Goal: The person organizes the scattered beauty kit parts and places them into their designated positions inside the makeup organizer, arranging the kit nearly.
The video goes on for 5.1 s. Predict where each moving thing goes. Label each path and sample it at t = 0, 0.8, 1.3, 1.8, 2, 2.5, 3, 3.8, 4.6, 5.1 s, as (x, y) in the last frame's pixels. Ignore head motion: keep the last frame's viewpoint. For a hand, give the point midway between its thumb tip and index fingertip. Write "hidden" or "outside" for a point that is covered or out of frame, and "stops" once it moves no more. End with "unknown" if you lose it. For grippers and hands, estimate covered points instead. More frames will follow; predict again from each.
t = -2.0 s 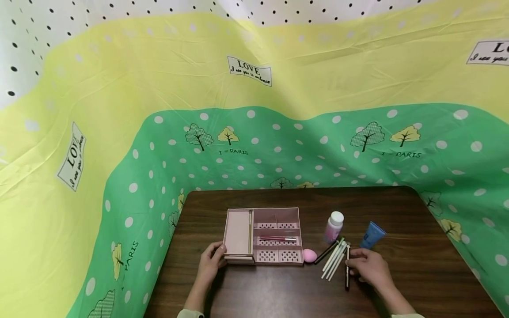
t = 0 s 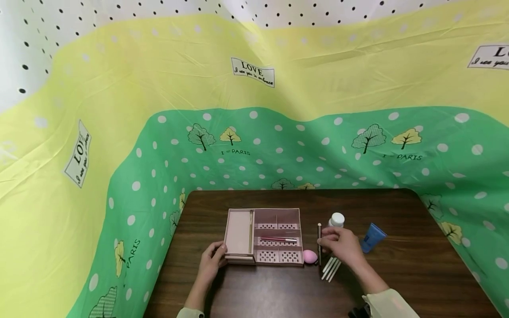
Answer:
black makeup brush: (320, 246) (304, 235) (294, 228) (281, 225) (277, 224) (265, 224) (258, 222) (249, 223) (244, 227) (244, 227)
right hand: (329, 239) (313, 228) (302, 223) (291, 221) (285, 221) (272, 222) (264, 221) (257, 223) (257, 223) (261, 223)

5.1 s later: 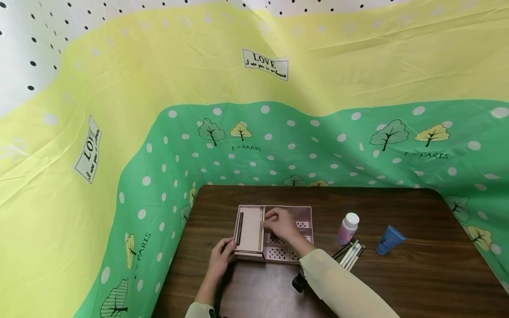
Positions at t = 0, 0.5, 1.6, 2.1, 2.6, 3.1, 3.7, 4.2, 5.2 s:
white makeup brush with a dark tip: (355, 259) (355, 259) (355, 259) (355, 259) (355, 259) (355, 259) (355, 259) (355, 259) (364, 280)
right hand: (272, 221) (280, 223) (302, 229) (315, 235) (328, 241) (339, 247) (351, 258) (360, 263) (368, 266)

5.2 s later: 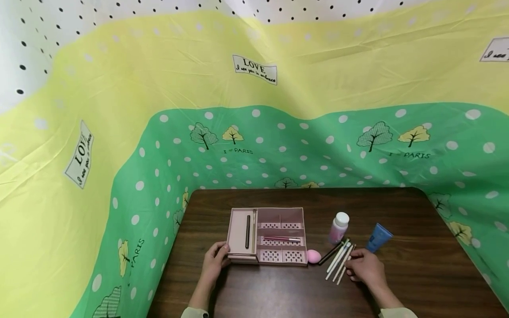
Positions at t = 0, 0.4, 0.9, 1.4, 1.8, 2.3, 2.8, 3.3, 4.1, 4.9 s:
white makeup brush with a dark tip: (345, 265) (344, 261) (345, 264) (348, 268) (352, 269) (350, 269) (352, 272) (370, 281) (351, 265) (309, 237)
right hand: (359, 263) (357, 262) (358, 264) (360, 266) (360, 263) (359, 262) (356, 258) (353, 252) (337, 247) (312, 229)

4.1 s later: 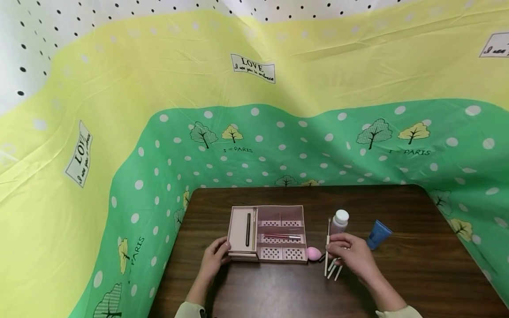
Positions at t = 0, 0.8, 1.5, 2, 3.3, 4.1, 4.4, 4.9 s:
white makeup brush with a dark tip: (328, 246) (301, 230) (283, 219) (271, 220) (256, 227) stops
right hand: (336, 244) (311, 226) (292, 218) (280, 217) (264, 225) stops

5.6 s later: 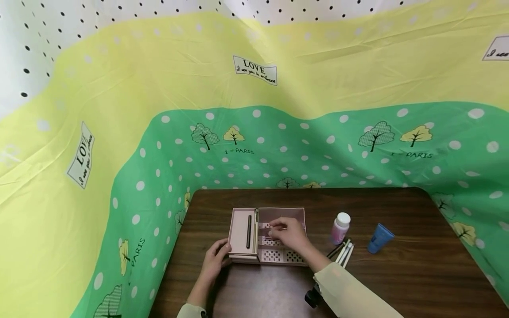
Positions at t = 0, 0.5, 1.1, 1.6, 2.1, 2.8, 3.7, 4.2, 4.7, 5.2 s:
white makeup brush with a pale tip: (348, 255) (348, 255) (348, 255) (348, 255) (348, 255) (342, 258) (341, 262) (342, 264) (345, 265) (346, 266)
right hand: (278, 231) (290, 232) (305, 238) (322, 245) (334, 252) (348, 261) (356, 265) (358, 265) stops

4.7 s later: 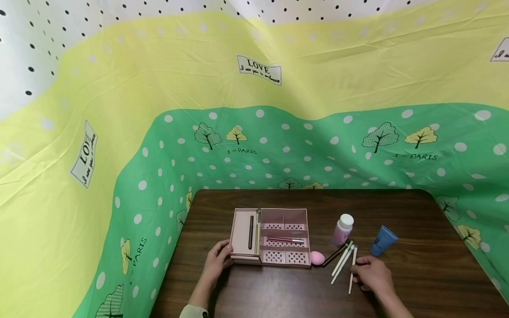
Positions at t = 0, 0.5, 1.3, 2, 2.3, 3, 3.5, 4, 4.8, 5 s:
white makeup brush with a pale tip: (352, 270) (354, 271) (355, 271) (337, 265) (324, 259) (304, 257) (290, 253) (271, 246) (259, 231) (258, 232)
right hand: (364, 268) (364, 267) (365, 262) (350, 253) (339, 247) (316, 237) (300, 236) (283, 235) (268, 226) (266, 226)

